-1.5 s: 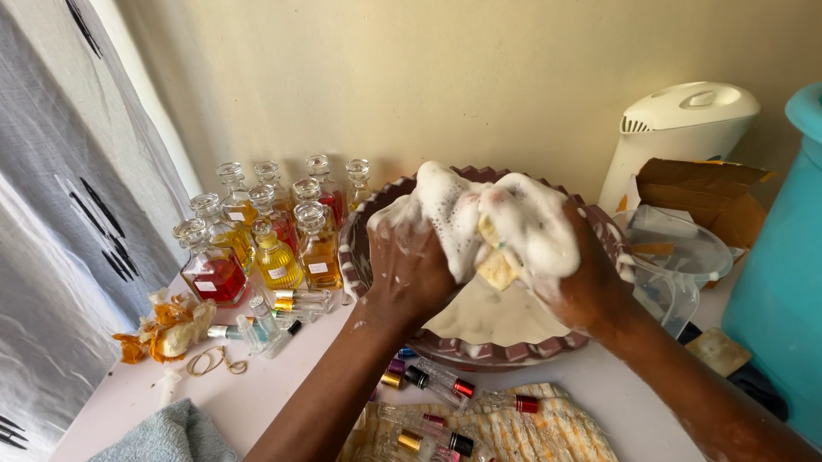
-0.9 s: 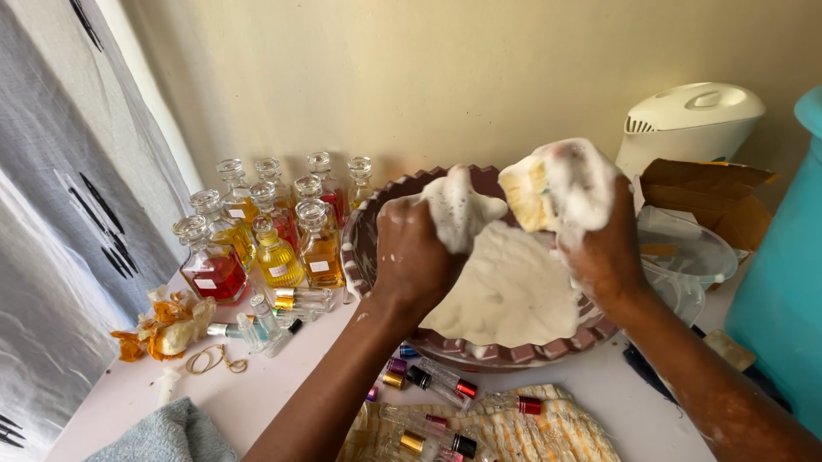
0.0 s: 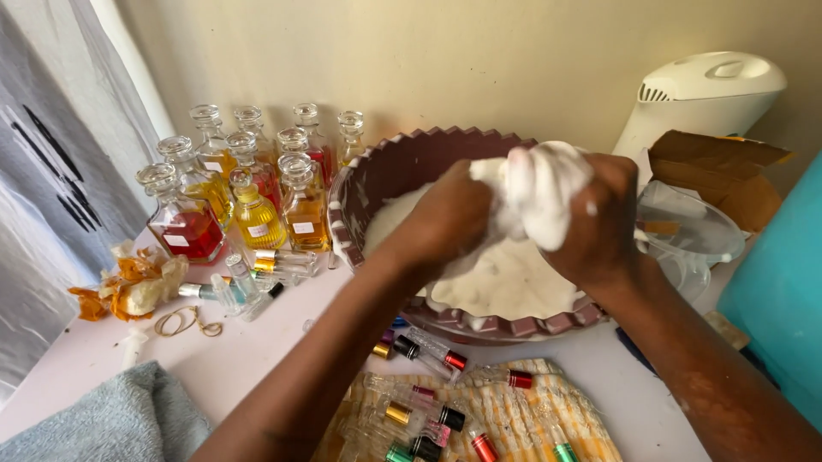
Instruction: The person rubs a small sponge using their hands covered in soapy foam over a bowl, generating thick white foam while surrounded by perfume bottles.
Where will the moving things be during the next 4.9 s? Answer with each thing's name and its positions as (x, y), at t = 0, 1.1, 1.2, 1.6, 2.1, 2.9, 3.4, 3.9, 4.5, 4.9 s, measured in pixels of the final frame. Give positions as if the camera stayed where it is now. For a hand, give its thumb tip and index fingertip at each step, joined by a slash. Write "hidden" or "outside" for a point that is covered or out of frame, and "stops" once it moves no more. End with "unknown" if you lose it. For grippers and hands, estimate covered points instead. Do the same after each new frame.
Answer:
small yellow sponge: (516, 212) (531, 178) (527, 190) (521, 200) (512, 219) (519, 215) (519, 210) (533, 207) (531, 219) (534, 217)
left hand: (477, 199)/(472, 193) (492, 176)/(475, 158) (489, 184)/(476, 159) (488, 202)/(497, 166) (467, 214)/(458, 214) (484, 223)/(473, 207) (489, 220)/(478, 201) (490, 194)/(480, 177) (485, 221)/(479, 226) (485, 216)/(473, 229)
right hand: (505, 186)/(536, 196) (531, 167)/(510, 138) (517, 153)/(502, 151) (506, 147)/(509, 178) (493, 175)/(514, 225) (504, 184)/(524, 222) (502, 194)/(527, 223) (516, 164)/(517, 204) (506, 172)/(543, 219) (509, 159)/(536, 203)

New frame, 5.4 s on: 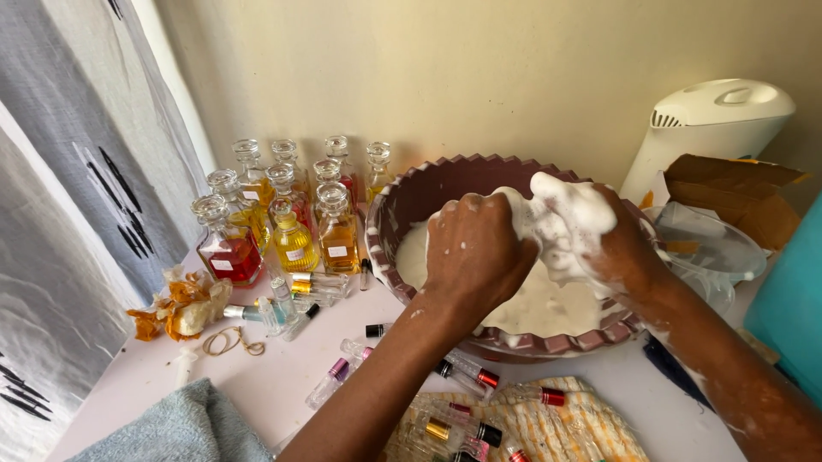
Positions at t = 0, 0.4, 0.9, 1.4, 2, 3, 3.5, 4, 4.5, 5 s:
small yellow sponge: (554, 241) (534, 237) (538, 239) (531, 227) (553, 233) (560, 228) (548, 218) (560, 269) (566, 183) (553, 200)
left hand: (509, 241)/(498, 240) (518, 251)/(514, 236) (502, 241)/(497, 233) (513, 241)/(504, 234) (532, 210)/(532, 196) (509, 214)/(507, 198) (505, 198)/(500, 201) (518, 206)/(515, 206) (497, 185)/(500, 223) (480, 206)/(488, 224)
right hand: (526, 185)/(546, 228) (519, 215)/(535, 245) (519, 222)/(540, 250) (529, 215)/(552, 239) (549, 165)/(511, 188) (534, 181)/(528, 190) (512, 240)/(516, 209) (582, 278)/(578, 271) (540, 194)/(520, 173) (527, 203)/(530, 198)

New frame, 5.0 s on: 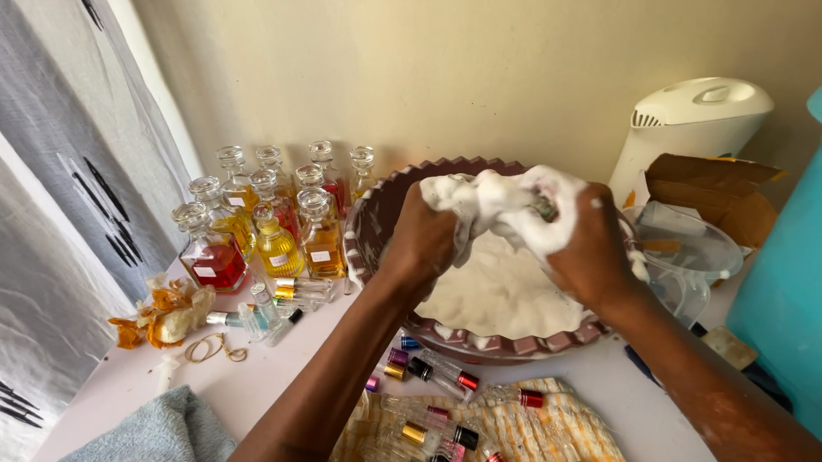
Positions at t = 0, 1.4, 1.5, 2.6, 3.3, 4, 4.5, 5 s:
small yellow sponge: (537, 205) (522, 208) (513, 205) (490, 202) (487, 198) (514, 210) (515, 215) (511, 228)
left hand: (467, 212)/(476, 229) (480, 182)/(479, 211) (487, 185)/(483, 215) (475, 178)/(478, 201) (459, 170)/(463, 184) (493, 173)/(494, 188) (482, 168)/(490, 198) (477, 175)/(482, 210)
right hand: (511, 209)/(514, 203) (499, 185)/(505, 190) (504, 176)/(508, 182) (501, 189)/(498, 173) (502, 207)/(506, 187) (504, 195)/(507, 179) (513, 195)/(512, 185) (498, 192)/(503, 185)

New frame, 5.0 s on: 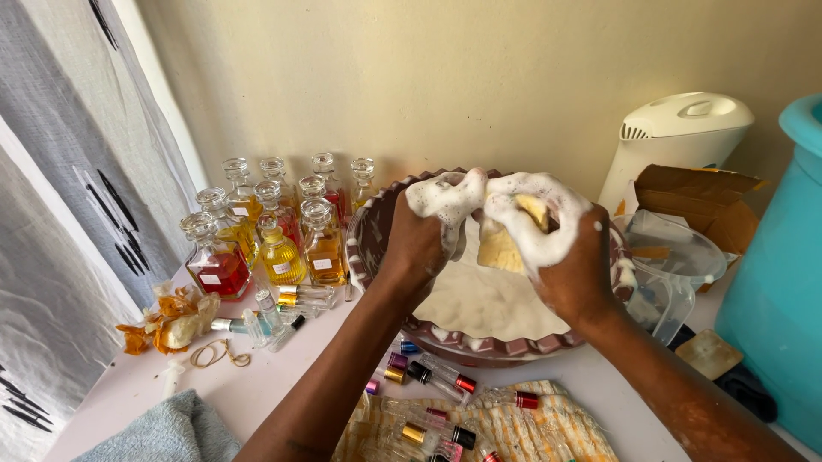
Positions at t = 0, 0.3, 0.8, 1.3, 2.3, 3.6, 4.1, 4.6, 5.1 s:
small yellow sponge: (511, 235) (515, 240) (517, 242) (512, 235) (503, 224) (524, 210) (526, 209) (524, 216) (524, 218)
left hand: (477, 185)/(483, 218) (482, 183)/(489, 217) (489, 190)/(492, 214) (490, 187)/(495, 203) (493, 199)/(493, 204) (491, 187)/(492, 213) (476, 168)/(482, 229) (478, 175)/(470, 228) (459, 208)/(451, 228)
right hand: (498, 200)/(503, 194) (493, 203)/(500, 200) (497, 207)/(505, 206) (493, 222)/(501, 204) (479, 223)/(487, 179) (496, 190)/(495, 199) (497, 197)/(507, 204) (491, 202)/(490, 194) (499, 215)/(496, 220)

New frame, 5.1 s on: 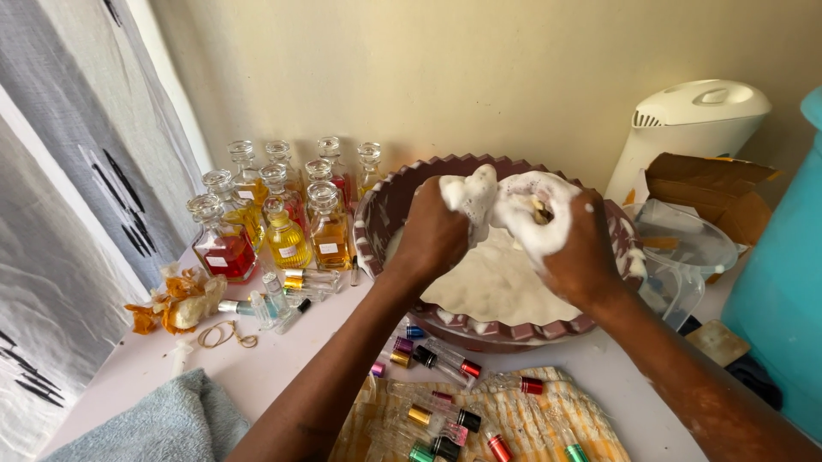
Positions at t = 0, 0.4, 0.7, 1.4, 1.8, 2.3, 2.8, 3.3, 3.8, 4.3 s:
small yellow sponge: (538, 209) (542, 235) (542, 210) (544, 203) (543, 216) (544, 215) (544, 210) (549, 206) stops
left hand: (471, 198)/(462, 219) (491, 203)/(487, 221) (505, 170)/(506, 228) (504, 170)/(503, 204) (497, 175)/(503, 202) (479, 189)/(483, 187) (488, 194)/(492, 189) (502, 179)/(502, 187) (500, 181)/(505, 191) (508, 189)/(505, 186)
right hand: (513, 206)/(509, 211) (511, 212)/(508, 204) (501, 203)/(508, 201) (507, 193)/(514, 185) (509, 194)/(511, 202) (515, 197)/(513, 199) (500, 203)/(515, 203) (500, 191)/(520, 190) (507, 194)/(513, 201) (523, 184)/(516, 184)

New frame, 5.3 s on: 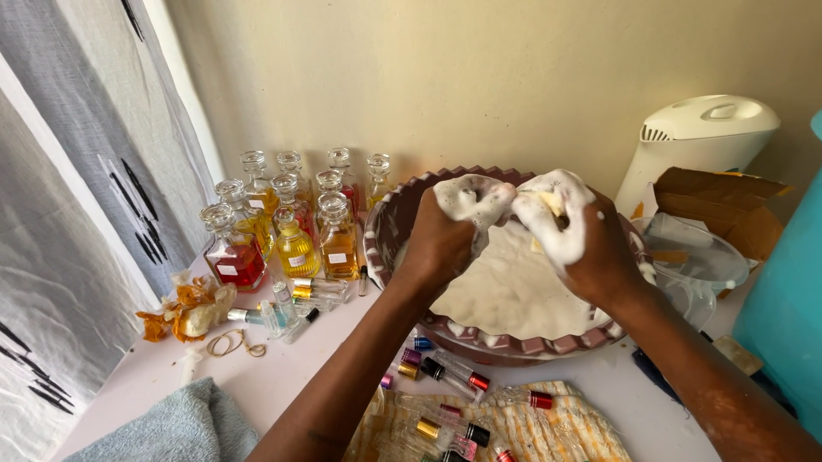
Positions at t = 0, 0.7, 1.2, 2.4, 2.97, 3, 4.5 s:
small yellow sponge: (550, 210) (538, 239) (541, 224) (551, 231) (564, 214) stops
left hand: (508, 191)/(512, 200) (507, 196)/(507, 205) (514, 198)/(513, 197) (507, 195)/(512, 216) (511, 196)/(515, 221) (511, 195)/(515, 221) (516, 190)/(516, 208)
right hand: (524, 200)/(529, 200) (533, 223)/(534, 236) (512, 216)/(508, 215) (531, 207)/(532, 210) (524, 194)/(542, 194) (523, 195)/(539, 195) (525, 198)/(532, 194)

